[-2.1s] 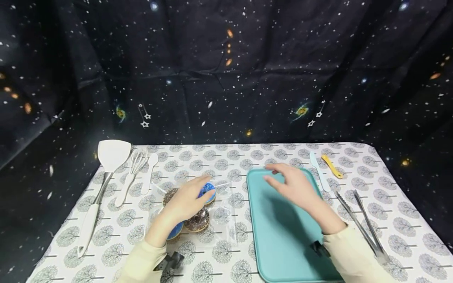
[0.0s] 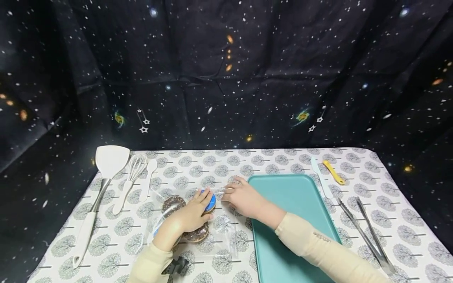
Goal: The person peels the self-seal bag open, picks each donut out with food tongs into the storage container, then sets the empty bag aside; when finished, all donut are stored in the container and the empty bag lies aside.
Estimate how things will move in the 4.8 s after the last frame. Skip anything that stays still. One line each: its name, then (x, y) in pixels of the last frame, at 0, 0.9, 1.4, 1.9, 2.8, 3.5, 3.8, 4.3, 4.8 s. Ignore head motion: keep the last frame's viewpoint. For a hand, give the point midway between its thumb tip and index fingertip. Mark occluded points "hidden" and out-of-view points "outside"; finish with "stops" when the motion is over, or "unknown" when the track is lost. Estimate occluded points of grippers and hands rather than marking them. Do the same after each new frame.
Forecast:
right hand: (222, 200) (232, 202) (228, 209) (226, 210) (227, 223) (234, 225) (230, 225) (230, 234) (235, 236)

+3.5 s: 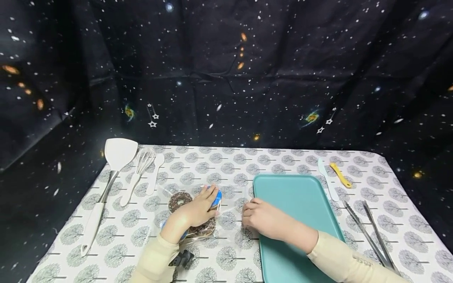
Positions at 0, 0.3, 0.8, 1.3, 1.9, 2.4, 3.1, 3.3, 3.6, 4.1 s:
right hand: (240, 223) (237, 223) (236, 231) (241, 233) (244, 252) (264, 246) (311, 245) (313, 247) (316, 244) (352, 229)

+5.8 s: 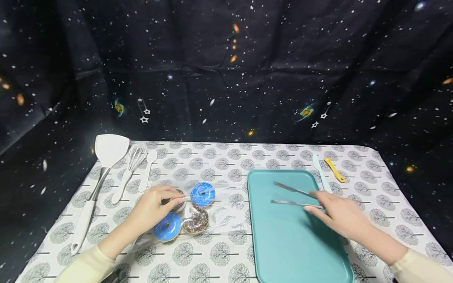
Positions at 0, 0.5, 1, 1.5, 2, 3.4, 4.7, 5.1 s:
metal food tongs: (306, 199) (250, 198) (252, 189) (238, 193) (235, 196) (229, 196) (299, 213) (305, 199)
blue frosted donut: (202, 194) (202, 194) (202, 194) (202, 194) (202, 194) (199, 193) (257, 209) (267, 188)
right hand: (302, 199) (252, 196) (255, 188) (239, 191) (236, 196) (233, 199) (292, 213) (299, 200)

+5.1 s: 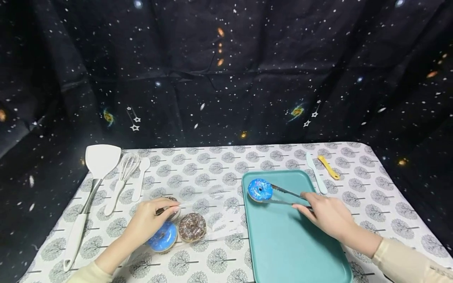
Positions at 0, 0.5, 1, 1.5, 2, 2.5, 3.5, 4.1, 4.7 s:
metal food tongs: (294, 200) (293, 195) (294, 195) (297, 197) (272, 208) (249, 206) (227, 213) (227, 213) (242, 208)
chocolate sprinkled donut: (192, 227) (192, 227) (192, 227) (192, 227) (192, 227) (192, 227) (192, 227) (192, 224) (206, 213)
right hand: (293, 200) (291, 198) (292, 197) (295, 198) (269, 208) (250, 206) (228, 211) (232, 214) (245, 209)

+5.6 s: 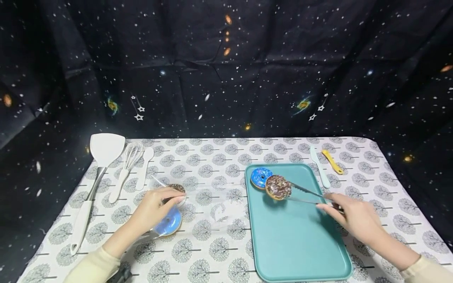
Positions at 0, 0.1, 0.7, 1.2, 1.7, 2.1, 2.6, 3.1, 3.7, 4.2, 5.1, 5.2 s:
metal food tongs: (316, 198) (324, 195) (332, 190) (332, 191) (333, 191) (299, 203) (262, 201) (237, 199) (209, 198) (206, 198) (224, 202) (230, 202)
chocolate sprinkled donut: (278, 187) (286, 182) (296, 178) stops
chocolate sprinkled donut: (175, 194) (175, 194) (175, 194) (175, 194) (175, 194) (175, 194) (175, 194) (175, 194) (175, 194) (176, 193) (190, 198) (196, 197)
right hand: (314, 201) (321, 198) (331, 195) (330, 194) (327, 193) (297, 204) (261, 200) (238, 198) (213, 196) (208, 199) (226, 202) (232, 203)

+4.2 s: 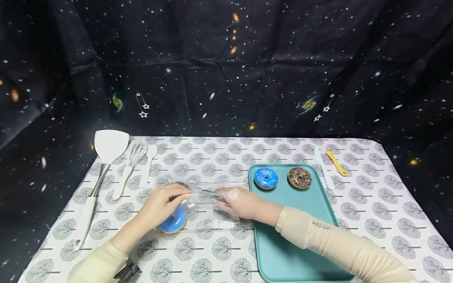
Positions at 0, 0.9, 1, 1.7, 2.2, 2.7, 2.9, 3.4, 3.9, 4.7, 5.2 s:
metal food tongs: (210, 197) (228, 201) (233, 201) (291, 210) (329, 230) (329, 254) (329, 254) (331, 254) (345, 250) (289, 209) (252, 200)
chocolate sprinkled donut: (180, 191) (194, 197) (199, 196) (252, 197) (283, 218) (282, 246) stops
right hand: (211, 198) (230, 202) (236, 202) (291, 211) (327, 231) (327, 253) (326, 252) (330, 252) (339, 246) (288, 208) (253, 198)

